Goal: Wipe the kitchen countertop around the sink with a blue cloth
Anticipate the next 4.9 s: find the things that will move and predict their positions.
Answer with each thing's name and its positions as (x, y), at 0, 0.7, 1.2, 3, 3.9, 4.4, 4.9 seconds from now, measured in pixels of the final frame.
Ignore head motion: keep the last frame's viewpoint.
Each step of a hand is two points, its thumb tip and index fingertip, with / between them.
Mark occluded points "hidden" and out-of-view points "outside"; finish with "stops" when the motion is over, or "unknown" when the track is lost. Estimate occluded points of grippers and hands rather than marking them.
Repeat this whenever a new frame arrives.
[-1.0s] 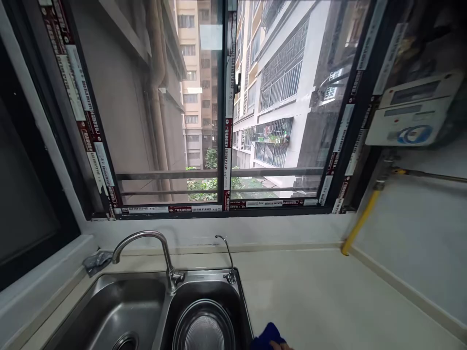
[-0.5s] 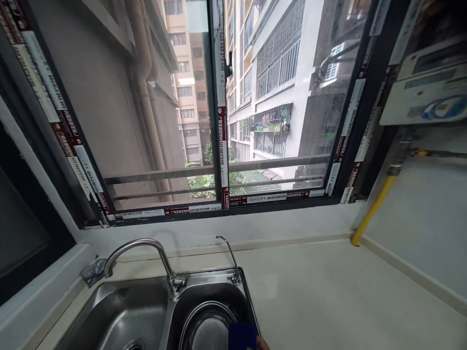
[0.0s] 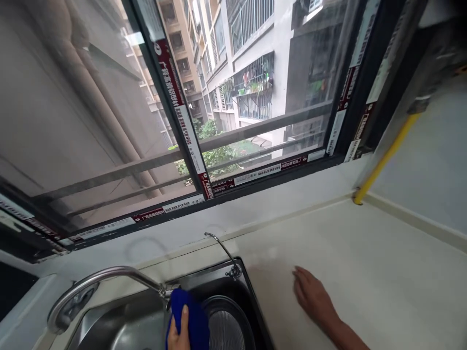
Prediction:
blue cloth: hidden (216, 255) (241, 242) (174, 275) (203, 260) (223, 253) (231, 248)
right hand: (295, 288)/(290, 278) (302, 283)/(297, 271) (303, 283)/(298, 270) unknown

